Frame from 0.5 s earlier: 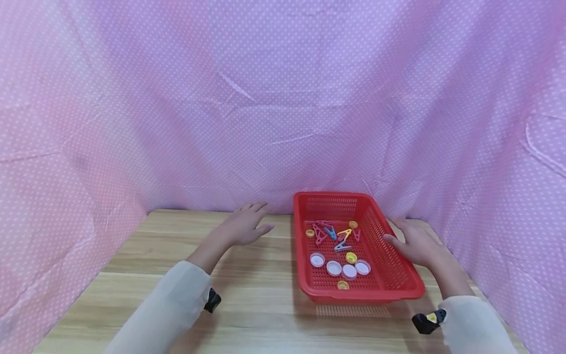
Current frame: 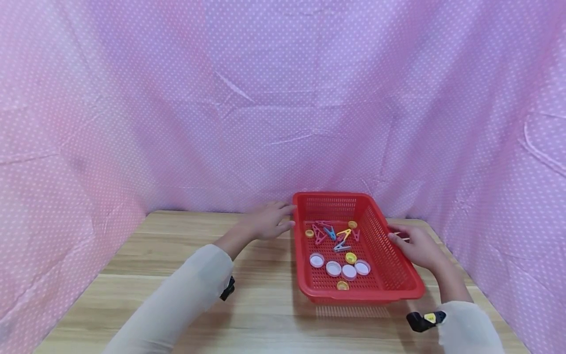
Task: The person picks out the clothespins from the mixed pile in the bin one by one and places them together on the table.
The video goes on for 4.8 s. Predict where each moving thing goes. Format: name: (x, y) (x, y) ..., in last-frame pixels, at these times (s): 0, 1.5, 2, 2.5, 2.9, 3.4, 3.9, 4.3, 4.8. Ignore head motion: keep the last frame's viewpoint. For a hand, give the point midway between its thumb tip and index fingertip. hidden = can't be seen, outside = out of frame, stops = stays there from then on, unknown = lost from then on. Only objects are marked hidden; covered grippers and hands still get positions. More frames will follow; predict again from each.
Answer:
red clothespin: (317, 229) (317, 229) (324, 236) (331, 243) (331, 244) (331, 245) (336, 243) (330, 234) (314, 222)
left hand: (294, 216) (318, 231) (319, 238) (330, 246) (331, 250) (330, 252) (332, 246) (329, 239) (311, 227)

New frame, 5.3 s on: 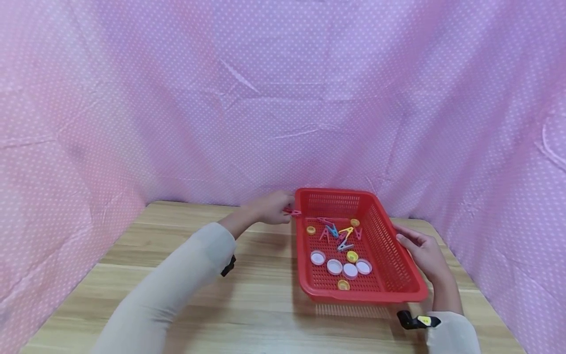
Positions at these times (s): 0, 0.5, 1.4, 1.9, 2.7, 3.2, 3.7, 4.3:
red clothespin: (293, 212) (262, 214) (216, 221) (194, 226) (182, 226) stops
left hand: (289, 217) (258, 218) (212, 227) (191, 232) (179, 232) (180, 223) (196, 207) (222, 194)

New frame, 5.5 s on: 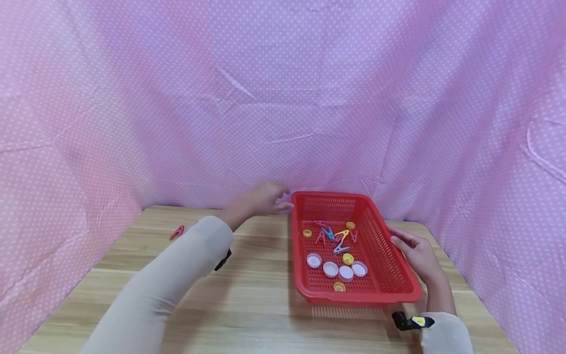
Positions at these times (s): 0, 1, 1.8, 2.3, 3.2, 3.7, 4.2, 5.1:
red clothespin: (321, 237) (321, 237) (321, 237) (321, 237) (330, 241) (332, 240) (330, 239) (333, 232)
left hand: (289, 202) (325, 222) (325, 234) (325, 239) (329, 250) (330, 250) (327, 250) (331, 239)

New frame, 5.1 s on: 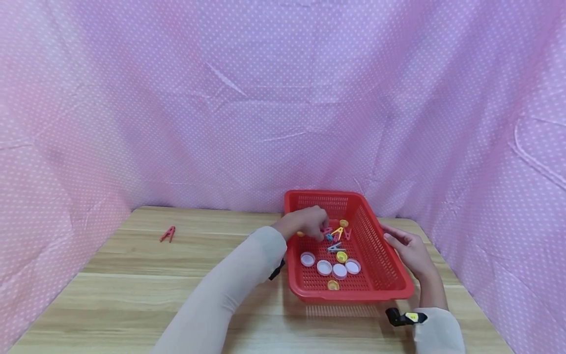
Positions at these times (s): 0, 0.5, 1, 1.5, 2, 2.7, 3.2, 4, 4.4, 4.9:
red clothespin: (326, 231) (324, 223) (315, 217) (294, 211) (265, 214) (214, 221) (188, 226) (185, 231) stops
left hand: (324, 238) (324, 231) (314, 222) (290, 218) (258, 222) (208, 229) (184, 233) (182, 240) (182, 239) (189, 219)

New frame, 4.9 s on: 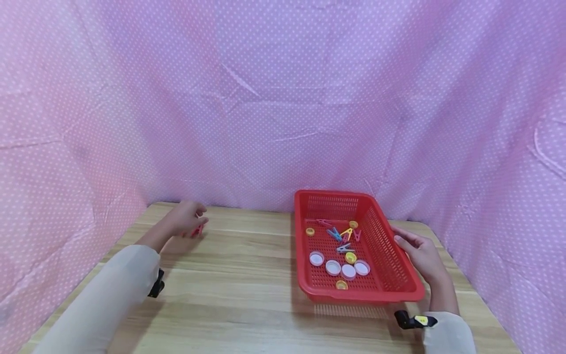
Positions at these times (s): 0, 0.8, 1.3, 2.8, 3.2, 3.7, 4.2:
left hand: (202, 216) (254, 203) (286, 204) (329, 222) (329, 225) (334, 232) (333, 237)

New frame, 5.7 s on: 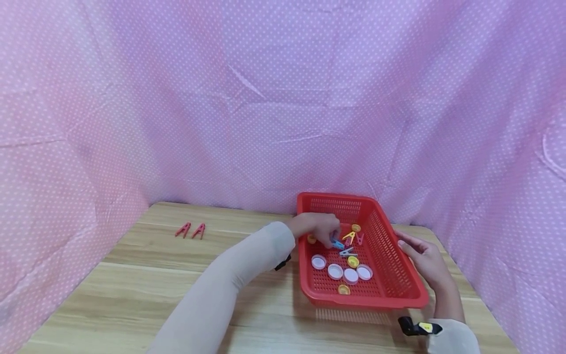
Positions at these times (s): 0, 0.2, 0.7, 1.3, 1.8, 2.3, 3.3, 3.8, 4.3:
bright blue clothespin: (338, 244) (340, 240) (333, 228) (317, 212) (300, 208) (271, 213) (222, 216) (214, 220) (214, 225)
left hand: (333, 248) (335, 245) (327, 233) (311, 217) (292, 213) (263, 220) (219, 224) (211, 227) (211, 233)

